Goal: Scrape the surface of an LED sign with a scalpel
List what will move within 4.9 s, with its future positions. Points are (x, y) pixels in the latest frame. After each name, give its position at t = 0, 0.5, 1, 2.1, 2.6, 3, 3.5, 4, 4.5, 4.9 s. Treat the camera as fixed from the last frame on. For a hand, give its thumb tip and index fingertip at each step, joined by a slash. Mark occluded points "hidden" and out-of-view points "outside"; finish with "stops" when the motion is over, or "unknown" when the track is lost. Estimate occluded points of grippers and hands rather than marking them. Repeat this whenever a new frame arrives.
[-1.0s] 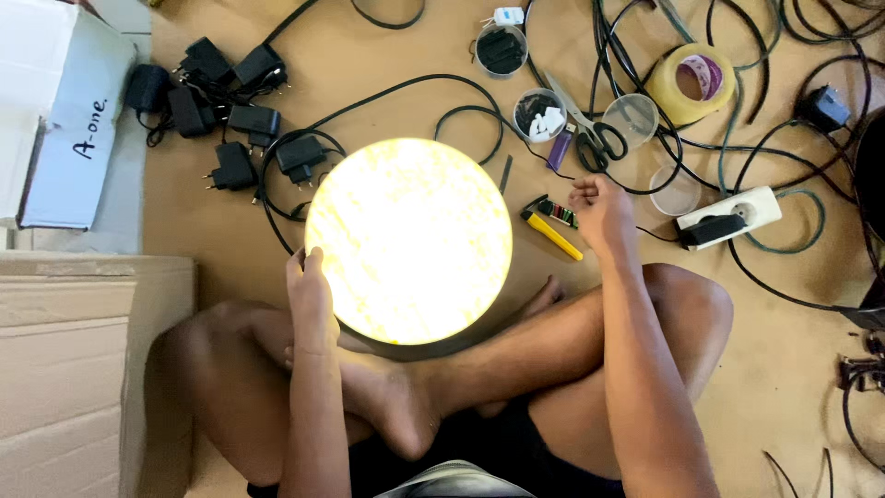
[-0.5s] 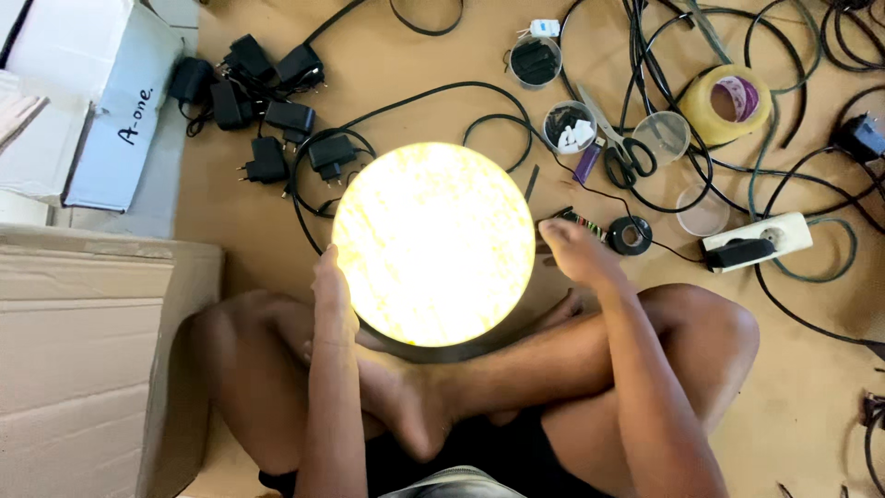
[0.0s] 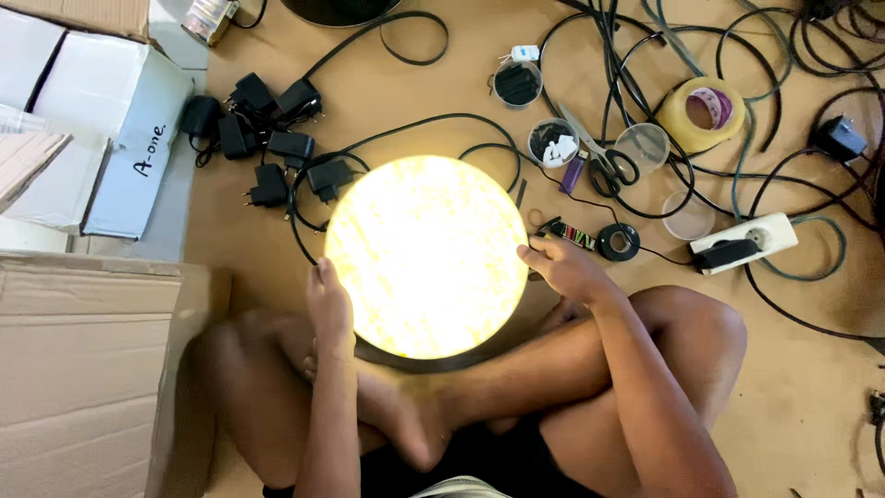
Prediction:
round glowing LED sign: (426, 257) (413, 242) (443, 284) (440, 273) (430, 247) (426, 260) (433, 269) (427, 257) (430, 261) (431, 264)
left hand: (323, 249)/(322, 257) (277, 274)/(291, 270) (313, 273)/(306, 256) (331, 256)/(345, 252) (335, 222)/(336, 217) (309, 238)/(328, 228) (341, 233)/(341, 226) (337, 227)/(332, 227) (333, 235)/(323, 233) (331, 244)/(328, 233)
right hand: (518, 243)/(533, 239) (603, 231)/(552, 205) (545, 236)/(539, 213) (512, 241)/(526, 218) (498, 207)/(516, 196) (499, 226)/(516, 206) (506, 237)/(533, 231) (494, 237)/(518, 229) (492, 189)/(508, 191) (491, 193)/(488, 167)

